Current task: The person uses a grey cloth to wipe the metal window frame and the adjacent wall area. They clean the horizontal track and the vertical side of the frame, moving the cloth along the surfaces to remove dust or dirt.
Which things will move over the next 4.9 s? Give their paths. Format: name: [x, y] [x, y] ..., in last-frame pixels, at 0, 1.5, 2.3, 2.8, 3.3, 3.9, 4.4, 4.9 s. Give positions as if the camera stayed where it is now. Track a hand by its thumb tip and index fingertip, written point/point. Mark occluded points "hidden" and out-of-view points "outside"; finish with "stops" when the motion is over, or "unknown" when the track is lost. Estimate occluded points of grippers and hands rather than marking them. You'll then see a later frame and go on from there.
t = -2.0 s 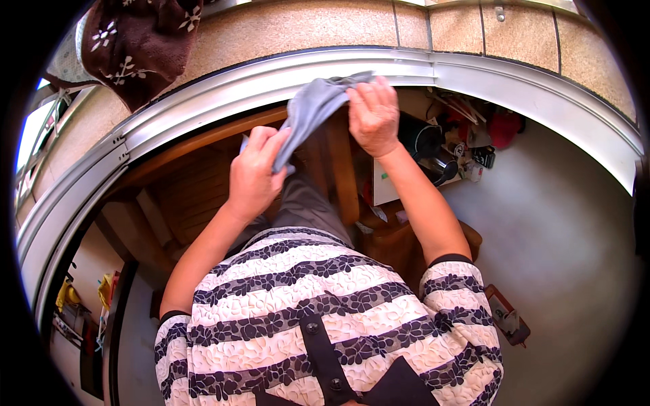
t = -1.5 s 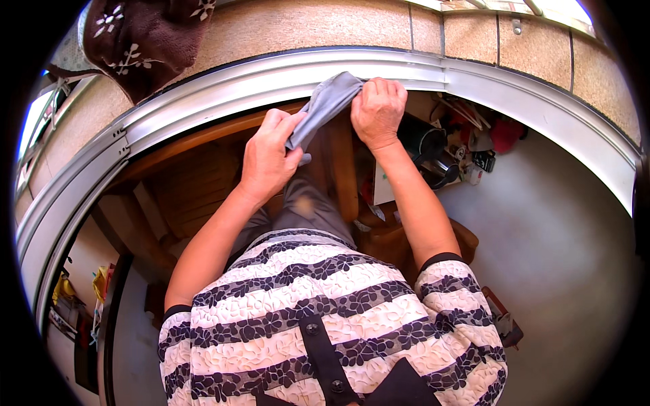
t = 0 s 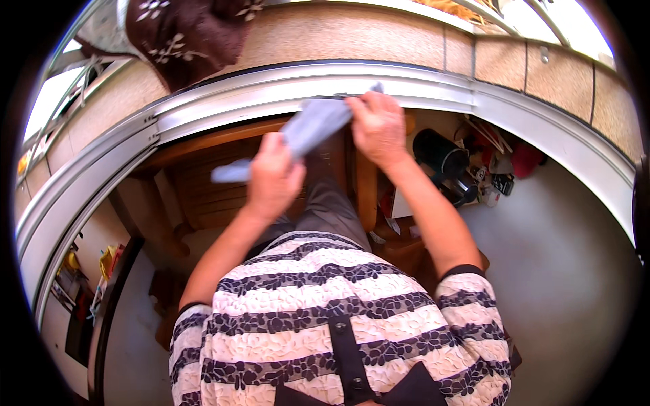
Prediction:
grey cloth: [311, 126] [331, 127] [274, 126] [303, 121] [229, 137] [230, 124] [226, 124] [224, 120]
left hand: [296, 163]/[292, 152] [319, 183]/[313, 185] [262, 170]/[262, 151] [287, 164]/[287, 148] [225, 173]/[221, 156] [134, 355]/[166, 251] [283, 378]/[329, 355] [215, 135]/[238, 155]
right hand: [357, 115]/[351, 103] [356, 114]/[350, 100] [296, 94]/[313, 88] [338, 97]/[344, 89] [254, 103]/[260, 94] [243, 101]/[249, 94] stops

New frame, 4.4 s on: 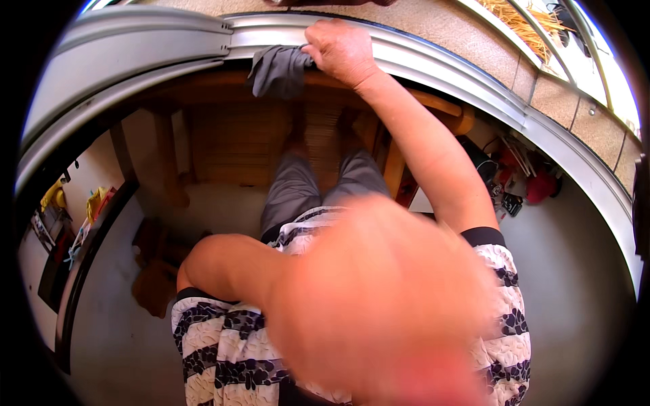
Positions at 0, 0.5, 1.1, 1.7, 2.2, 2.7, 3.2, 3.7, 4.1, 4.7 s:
grey cloth: [277, 70] [277, 65] [274, 68] [262, 59] [325, 52] [325, 52] [325, 52] [278, 72] [259, 80] [245, 91]
left hand: [445, 339]/[440, 317] [274, 71]/[299, 97] [239, 85]/[306, 73] unknown
right hand: [302, 49]/[314, 43] [301, 53]/[311, 45] [300, 51]/[311, 44] [317, 43]/[315, 38] [327, 98]/[322, 77] [298, 128]/[293, 94] [324, 86]/[323, 78] [319, 63]/[325, 56] [291, 64]/[289, 53] [259, 60]/[262, 60]

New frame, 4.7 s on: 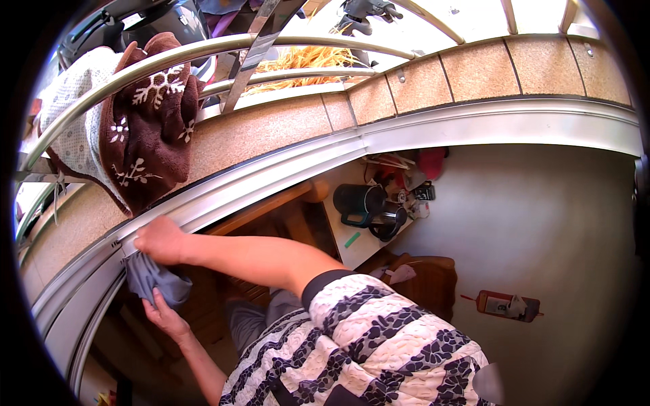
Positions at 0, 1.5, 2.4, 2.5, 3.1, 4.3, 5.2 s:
grey cloth: [154, 278] [159, 289] [168, 286] [167, 287] [172, 281] [173, 285] [182, 291]
left hand: [152, 288]/[149, 280] [169, 296]/[160, 290] [172, 302]/[172, 297] [171, 303]/[171, 298] [182, 292]/[176, 285] [173, 304]/[166, 302] [171, 308]/[160, 294]
right hand: [149, 248]/[151, 246] [135, 254]/[136, 252] [159, 241]/[163, 238] [157, 242]/[160, 239] [153, 245]/[153, 243] [189, 249]/[187, 248] [201, 290]/[189, 277]

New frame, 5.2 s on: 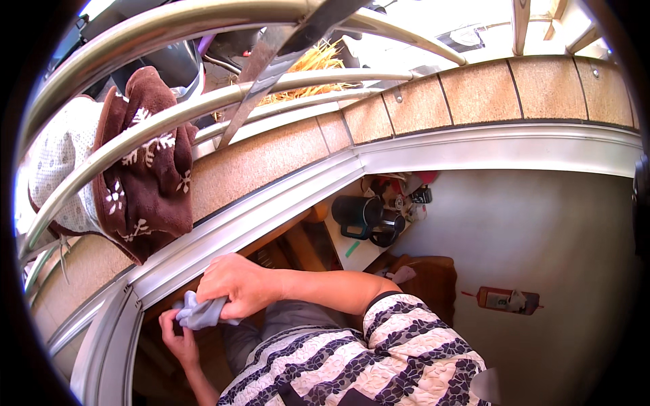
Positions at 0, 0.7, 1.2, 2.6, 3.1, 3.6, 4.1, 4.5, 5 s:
grey cloth: [201, 312] [195, 269] [225, 250] [221, 241] [224, 234] [223, 236] [223, 238] [229, 233] [222, 239]
left hand: [188, 324]/[177, 311] [197, 298]/[185, 281] [211, 326]/[202, 318] [204, 340]/[199, 337] [217, 342]/[211, 339] [221, 343]/[213, 339] [220, 345]/[213, 342] stops
right hand: [220, 312]/[209, 302] [218, 275]/[206, 256] [153, 287]/[153, 284] [160, 293]/[152, 280] [181, 302]/[150, 289] [170, 296]/[150, 285] [179, 294]/[156, 284] [197, 280]/[172, 277] [166, 278]/[154, 277]

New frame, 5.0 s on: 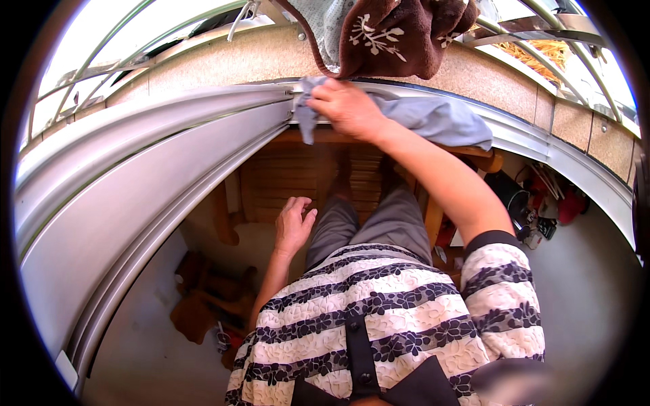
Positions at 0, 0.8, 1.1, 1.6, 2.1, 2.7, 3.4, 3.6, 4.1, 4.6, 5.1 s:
grey cloth: [411, 117] [176, 129] [289, 96] [247, 101] [240, 154] [259, 169] [235, 167] [237, 164] [234, 172] [230, 178] [228, 190]
right hand: [326, 113]/[314, 105] [169, 182]/[158, 72] [258, 134]/[282, 81] [261, 118]/[227, 96] [235, 155]/[230, 142] [252, 168]/[240, 160] [238, 163]/[238, 148] [236, 170]/[239, 150] [243, 178]/[229, 166] [234, 172]/[220, 167] [220, 192]/[209, 180]

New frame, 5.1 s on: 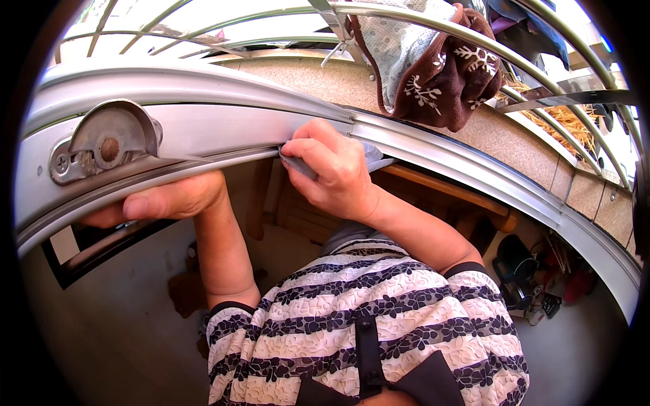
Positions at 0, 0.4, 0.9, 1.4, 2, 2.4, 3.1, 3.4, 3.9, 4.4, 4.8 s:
grey cloth: [299, 163] [301, 163] [373, 155] [363, 156] [362, 154] [363, 155] [360, 157] [388, 171] [444, 172] [406, 157] [387, 163]
left hand: [128, 212]/[41, 197] [136, 215]/[45, 196] [131, 213]/[44, 190] [125, 217]/[46, 187] [127, 219]/[49, 185] [131, 221]/[47, 193] [137, 181]/[64, 170] [303, 178]/[256, 152] [374, 173]/[376, 165] [389, 166]/[390, 165] [378, 150]/[371, 145]
right hand: [291, 164]/[291, 150] [306, 168]/[296, 147] [319, 157]/[315, 150] [297, 165]/[294, 153] [301, 163]/[298, 153] [302, 161]/[300, 154] [364, 139]/[372, 135] [410, 143]/[409, 142] [510, 155]/[505, 143] [417, 149]/[422, 130] [396, 157]/[409, 150]

